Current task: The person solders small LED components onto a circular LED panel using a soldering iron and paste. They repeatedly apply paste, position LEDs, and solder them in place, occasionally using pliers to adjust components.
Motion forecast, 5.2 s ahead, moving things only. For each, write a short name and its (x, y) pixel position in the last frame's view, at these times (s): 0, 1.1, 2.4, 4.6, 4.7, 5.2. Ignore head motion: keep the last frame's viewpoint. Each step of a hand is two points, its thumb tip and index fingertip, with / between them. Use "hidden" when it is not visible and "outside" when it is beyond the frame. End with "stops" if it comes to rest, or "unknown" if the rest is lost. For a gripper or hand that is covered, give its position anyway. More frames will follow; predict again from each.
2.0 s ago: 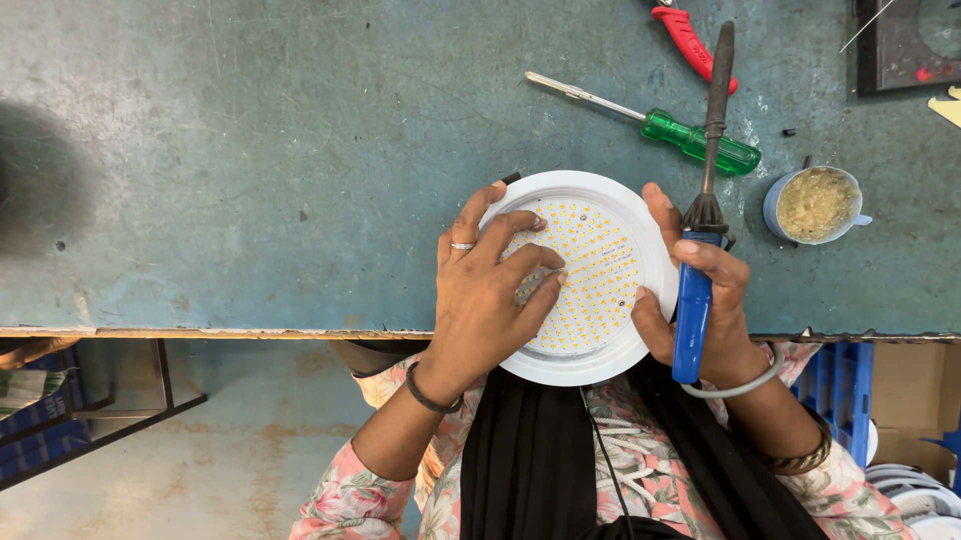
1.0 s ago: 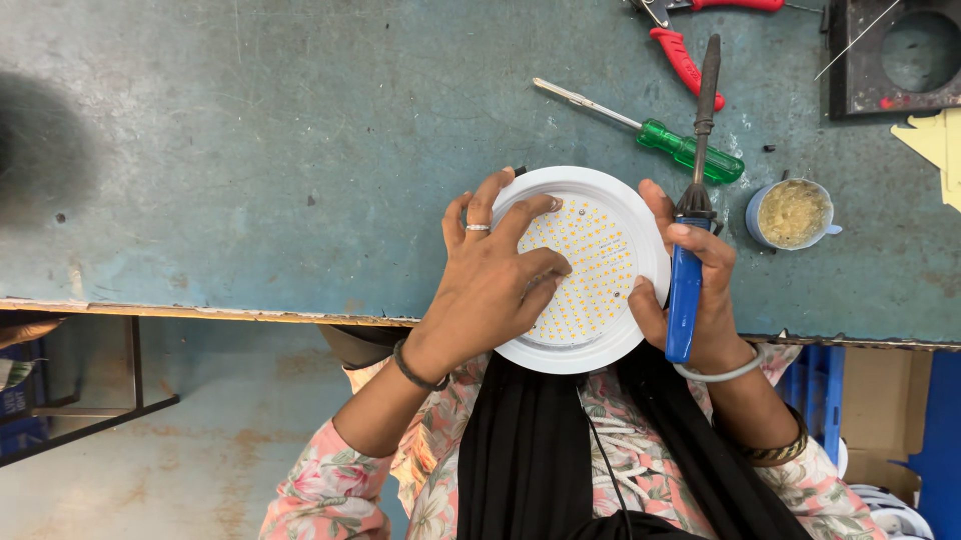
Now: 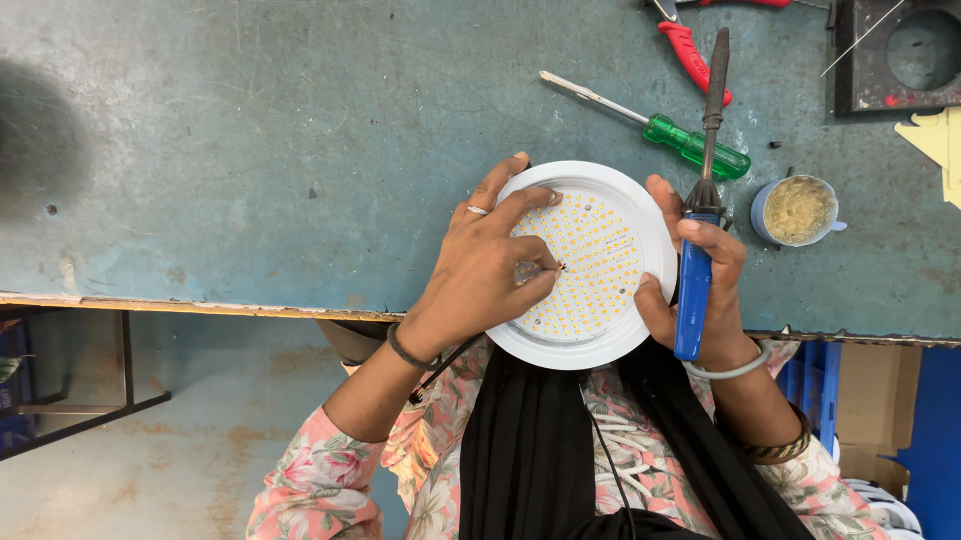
blue-handled soldering iron: (701, 213) (786, 321) (734, 316) hidden outside outside
left hand: (549, 278)/(544, 273) (551, 276)/(547, 269) (552, 274)/(547, 269) outside outside (375, 82)/(289, 17)
right hand: (642, 276)/(683, 231) (795, 326)/(787, 296) (672, 291)/(684, 290) (888, 259)/(844, 245) outside/(907, 269) outside

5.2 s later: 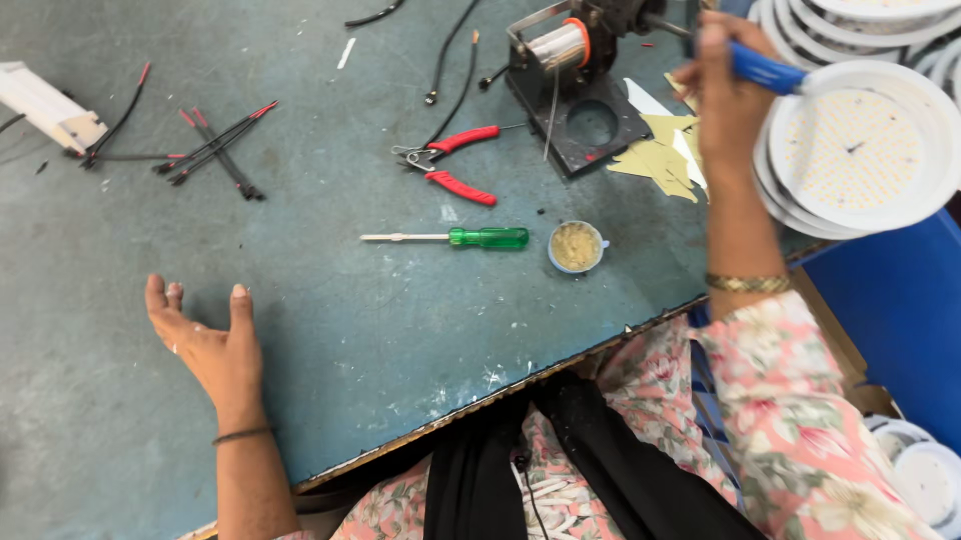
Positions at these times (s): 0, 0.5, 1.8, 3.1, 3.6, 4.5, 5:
round white LED panel: (862, 145) (866, 143) (379, 358) (425, 360) (424, 362) (410, 375) (390, 357)
blue-handled soldering iron: (736, 57) (675, 50) hidden hidden hidden hidden hidden
left hand: (245, 295)/(158, 282) (252, 300)/(183, 277) (308, 372)/(306, 326) (440, 383)/(426, 356) (442, 386)/(424, 358) (414, 379)/(410, 375) (413, 332)/(400, 335)
right hand: (714, 14)/(706, 4) (787, 211)/(822, 191) (496, 368)/(472, 361) (503, 349)/(466, 320) (503, 350)/(467, 321) (482, 391)/(462, 355) (434, 443)/(422, 423)

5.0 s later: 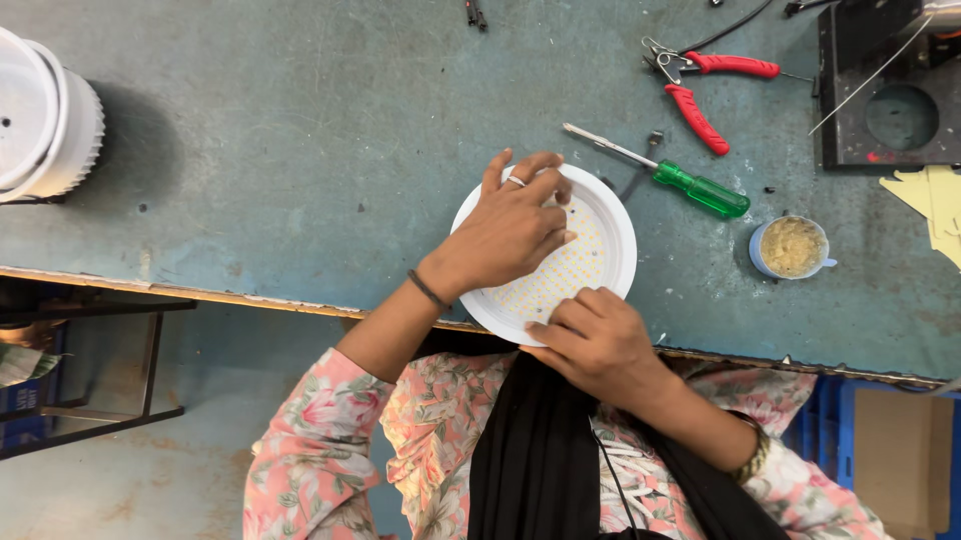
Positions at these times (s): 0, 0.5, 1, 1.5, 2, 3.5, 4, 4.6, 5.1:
round white LED panel: (544, 253) (538, 246) (541, 247) (543, 248) (543, 248) (544, 249) (568, 282) (584, 294) (583, 293)
red-handled cutting pliers: (701, 85) (701, 85) (701, 85) (701, 85) (701, 85) (683, 76) (732, 174) (695, 315) (681, 310)
left hand: (566, 242)/(550, 238) (537, 258)/(524, 242) (532, 255)/(526, 252) (507, 251)/(507, 247) (509, 247)/(501, 246) (541, 258)/(540, 252) (567, 283)/(567, 273) (584, 290)/(582, 286) (586, 290)/(584, 286)
right hand: (533, 353)/(535, 330) (560, 327)/(570, 299) (576, 302)/(576, 285) (579, 310)/(576, 294) (577, 311)/(578, 299) (680, 131)/(698, 40) (744, 215)/(691, 144) (689, 317)/(655, 322) (663, 320)/(643, 323)

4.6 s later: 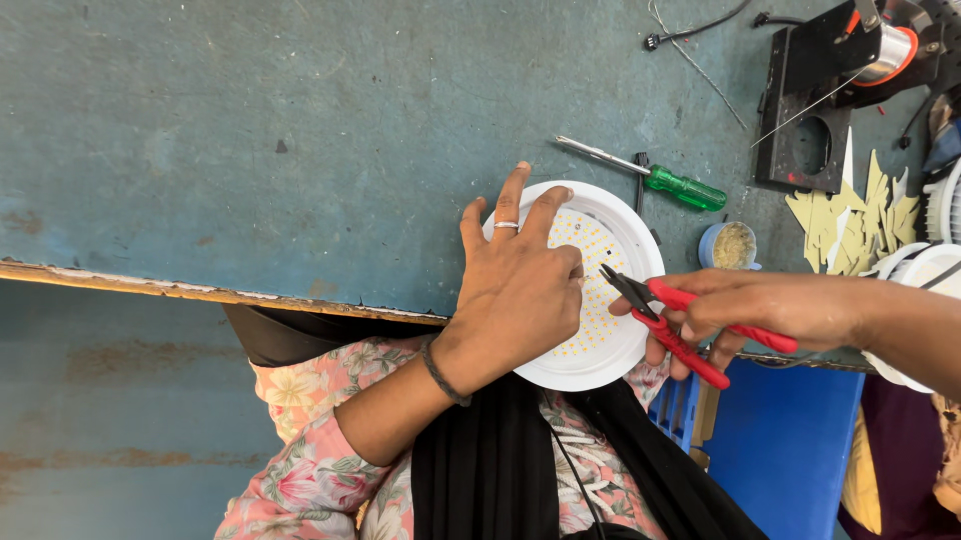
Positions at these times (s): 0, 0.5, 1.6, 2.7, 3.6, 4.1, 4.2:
red-handled cutting pliers: (683, 318) (676, 314) (675, 312) (677, 314) (662, 316) (688, 258) (688, 257)
right hand: (678, 319)/(625, 316) (660, 323)/(615, 317) (666, 333)/(632, 325) (669, 331)/(629, 328) (652, 344)/(617, 320) (680, 276)/(630, 250) (679, 272)/(630, 239)

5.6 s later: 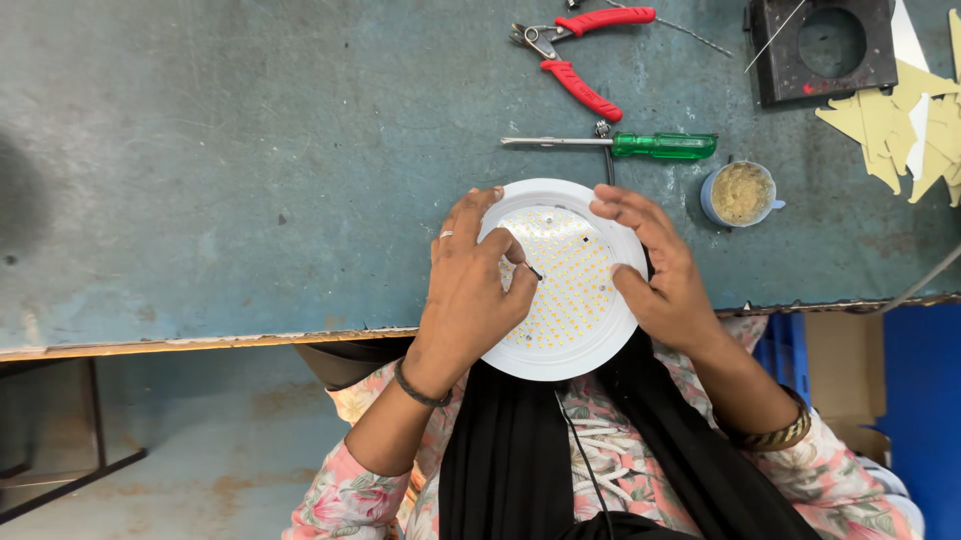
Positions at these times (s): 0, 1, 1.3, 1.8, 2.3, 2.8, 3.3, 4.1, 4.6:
round white LED panel: (548, 279) (552, 282) (542, 287) (510, 348) (542, 321) (542, 287) (541, 268) stops
left hand: (519, 268)/(510, 258) (526, 278)/(525, 264) (525, 296)/(520, 288) (488, 328)/(480, 338) (518, 322)/(502, 328) (514, 303)/(503, 298) (512, 275)/(516, 271) (512, 270)/(513, 261) (512, 269)/(511, 260)
right hand: (626, 270)/(598, 211) (621, 283)/(613, 268) (617, 291)/(612, 287) (536, 326)/(527, 306) (567, 309)/(549, 296) (587, 283)/(571, 257) (627, 286)/(640, 224) (576, 290)/(539, 267) (577, 293)/(534, 272)

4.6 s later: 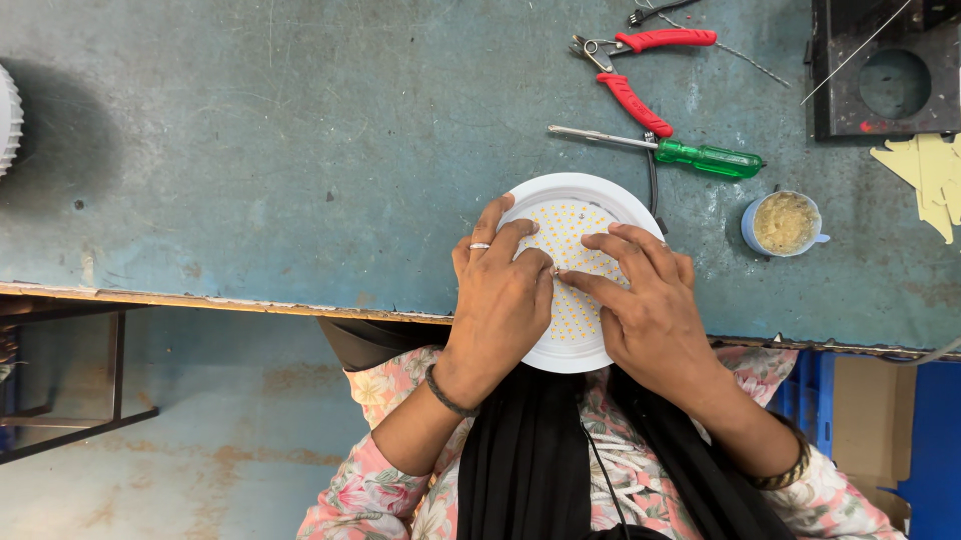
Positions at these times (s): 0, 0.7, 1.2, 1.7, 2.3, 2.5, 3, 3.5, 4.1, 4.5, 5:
small blue cup of solder paste: (782, 224) (782, 224) (782, 224) (782, 224) (782, 224) (782, 224) (782, 224) (777, 225) (611, 275) (596, 279) (591, 279)
left hand: (545, 271)/(544, 262) (529, 287)/(548, 277) (557, 292)/(569, 277) (551, 281)/(552, 273) (553, 287)/(556, 278) (556, 286)/(554, 279) (555, 285)/(548, 278) stops
right hand: (606, 302)/(566, 277) (604, 308)/(565, 283) (598, 317)/(567, 290) (602, 321)/(576, 314) (610, 317)/(582, 313) (614, 317)/(585, 313) (642, 317)/(620, 307) (731, 255)/(869, 190) (619, 312)/(667, 215) (607, 318)/(651, 224) (598, 315)/(638, 223)

